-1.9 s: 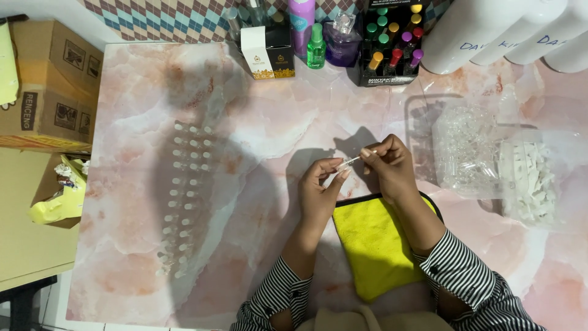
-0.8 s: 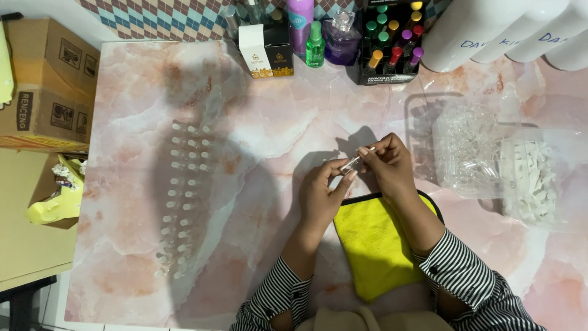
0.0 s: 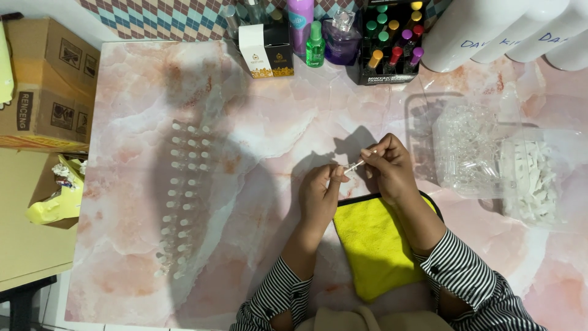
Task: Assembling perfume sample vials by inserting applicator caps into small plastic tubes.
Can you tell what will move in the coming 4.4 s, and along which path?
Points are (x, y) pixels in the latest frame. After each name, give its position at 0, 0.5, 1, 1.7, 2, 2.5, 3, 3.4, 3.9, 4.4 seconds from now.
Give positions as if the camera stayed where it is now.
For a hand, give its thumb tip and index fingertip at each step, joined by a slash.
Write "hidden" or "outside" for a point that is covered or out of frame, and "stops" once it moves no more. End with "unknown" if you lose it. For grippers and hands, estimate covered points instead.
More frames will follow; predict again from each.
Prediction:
cotton swab: (359, 163) (358, 158) (361, 159) (351, 165) (356, 181) (354, 192) stops
small clear vial: (343, 171) (343, 165) (347, 167) (334, 160) (330, 168) (328, 205) (330, 225) (333, 239) hidden hidden
yellow cloth with black trim: (379, 245) (379, 245) (379, 245) (379, 245) (379, 245) (402, 264) (372, 266) (372, 265) (373, 258) (373, 259)
left hand: (341, 167)/(346, 175) (345, 168)/(345, 164) (351, 170)/(348, 168) (339, 165)/(331, 156) (339, 171)/(327, 166) (330, 212)/(324, 205) (338, 238)/(336, 224) (333, 240)/(337, 241) (346, 248)/(344, 254) (337, 239)/(340, 242)
right hand: (364, 152)/(375, 154) (361, 151)/(375, 154) (365, 149)/(377, 153) (357, 152)/(370, 143) (354, 168)/(361, 168) (356, 252)/(359, 248) (342, 249)/(342, 239) (341, 251)/(343, 244) (354, 240)/(353, 241) (340, 247)/(347, 236)

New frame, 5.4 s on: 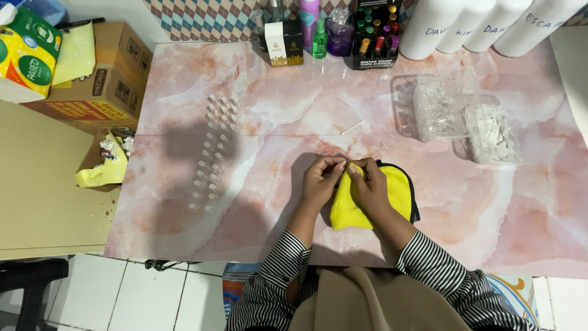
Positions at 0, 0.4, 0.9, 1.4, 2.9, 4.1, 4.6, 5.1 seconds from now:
small clear vial: hidden (341, 166) hidden hidden (353, 167) (355, 166) (349, 168) (350, 168)
right hand: (352, 166)/(353, 165) (346, 170)/(350, 169) (351, 169)/(353, 166) (350, 166)/(352, 160) (365, 160)/(361, 160) (368, 157)/(360, 159) (359, 162)/(355, 160) (355, 164)/(355, 160)

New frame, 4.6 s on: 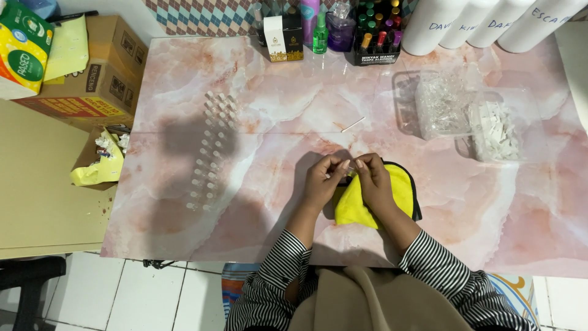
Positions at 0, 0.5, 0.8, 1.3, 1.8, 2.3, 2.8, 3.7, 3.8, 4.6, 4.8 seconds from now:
small clear vial: (350, 167) (351, 167) (352, 166) (353, 163) (355, 167) (348, 164) hidden hidden hidden (344, 155) (347, 153)
left hand: (347, 163)/(346, 168) (349, 166)/(348, 169) (350, 163)/(350, 169) (351, 165)/(350, 160) (350, 167)/(351, 170) (341, 160)/(344, 171) (347, 165)/(350, 167) (355, 167)/(357, 167) (354, 168)/(357, 164) (341, 156)/(341, 151) (346, 154)/(342, 146)
right hand: (360, 160)/(356, 159) (356, 162)/(356, 159) (364, 159)/(363, 156) (364, 159)/(360, 160) (382, 151)/(374, 152) (374, 154)/(369, 163) (350, 166)/(355, 167) (374, 153)/(375, 157) (369, 155)/(366, 160) (345, 168)/(351, 159) (350, 170)/(352, 157)

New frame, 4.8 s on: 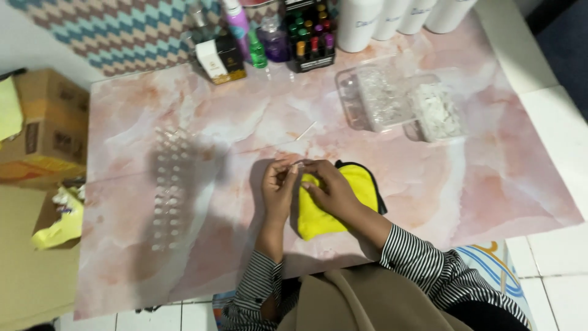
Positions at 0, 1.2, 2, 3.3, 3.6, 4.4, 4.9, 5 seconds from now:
small clear vial: (298, 165) (436, 145) (307, 149) (242, 148) (238, 152) (245, 148) (235, 161) (229, 161)
yellow cloth with black trim: (338, 200) (312, 197) stops
white applicator cap: hidden (439, 107) (348, 145) (249, 146) (240, 149) (248, 145) (236, 157) (229, 157)
left hand: (296, 166)/(292, 160) (447, 144)/(454, 119) (310, 150)/(299, 145) (237, 145)/(243, 150) (225, 146)/(236, 150) (238, 147)/(237, 141) (233, 173)/(226, 159) (223, 176)/(213, 162)
right hand: (301, 182)/(301, 169) (438, 110)/(439, 105) (346, 144)/(354, 142) (250, 143)/(254, 152) (246, 147)/(251, 158) (250, 149)/(256, 142) (237, 162)/(240, 153) (227, 163)/(230, 154)

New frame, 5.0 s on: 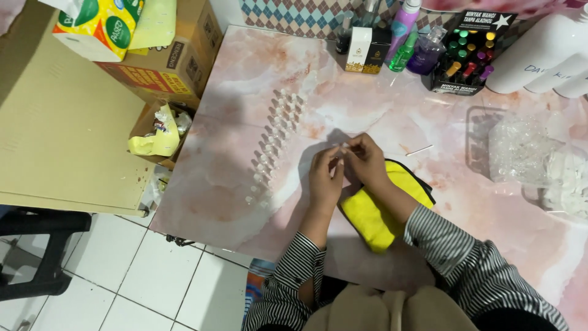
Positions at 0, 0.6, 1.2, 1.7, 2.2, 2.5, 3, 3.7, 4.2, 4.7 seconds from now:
small clear vial: (344, 149) (298, 135) hidden hidden hidden hidden hidden hidden hidden (302, 133)
yellow cloth with black trim: (383, 208) (383, 208) (383, 208) (410, 238) (437, 243) (437, 243) (437, 243) (437, 243) (427, 241) (413, 214)
white applicator cap: (345, 145) (298, 133) hidden hidden hidden hidden hidden hidden hidden (304, 132)
small clear vial: hidden hidden hidden hidden hidden hidden hidden (555, 133) (461, 132) (436, 137)
left hand: (338, 161)/(336, 145) (314, 168)/(292, 142) (330, 167)/(321, 147) (423, 227)/(432, 222) (536, 176)/(548, 168) (530, 166)/(531, 157) (525, 154)/(538, 147) (547, 140)/(559, 129) (458, 128)/(455, 122) (430, 135)/(436, 133)
right hand: (341, 150)/(348, 143) (298, 143)/(298, 133) (322, 147)/(325, 136) (412, 207)/(417, 199) (537, 173)/(536, 161) (538, 165)/(539, 142) (550, 158)/(556, 140) (562, 141)/(566, 133) (468, 190)/(473, 184) (455, 159)/(453, 158)

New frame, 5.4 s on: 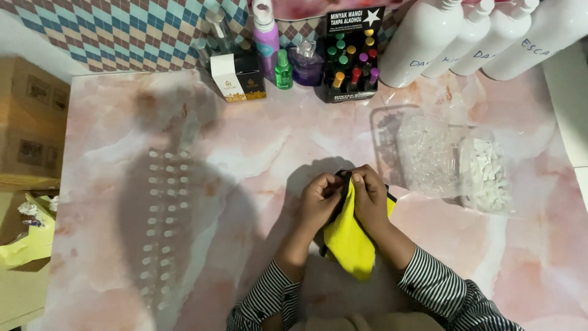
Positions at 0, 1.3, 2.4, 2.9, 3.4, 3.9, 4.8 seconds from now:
cotton swab: (331, 178) (331, 178) (331, 178) (341, 171) (352, 163) (364, 155) (347, 175)
yellow cloth with black trim: (353, 230) (350, 232) (357, 242) stops
small clear vial: hidden hidden (306, 173) (315, 168) (332, 170) (344, 175) (334, 180)
left hand: (343, 192)/(341, 184) (336, 181)/(333, 173) (296, 173)/(296, 164) (308, 171)/(311, 155) (335, 175)/(327, 165) (345, 182)/(338, 175) (342, 181)/(335, 172)
right hand: (358, 172)/(347, 181) (348, 179)/(345, 176) (320, 208)/(320, 209) (342, 189)/(341, 181) (352, 170)/(355, 165) (358, 166)/(379, 142) (355, 168)/(365, 164)

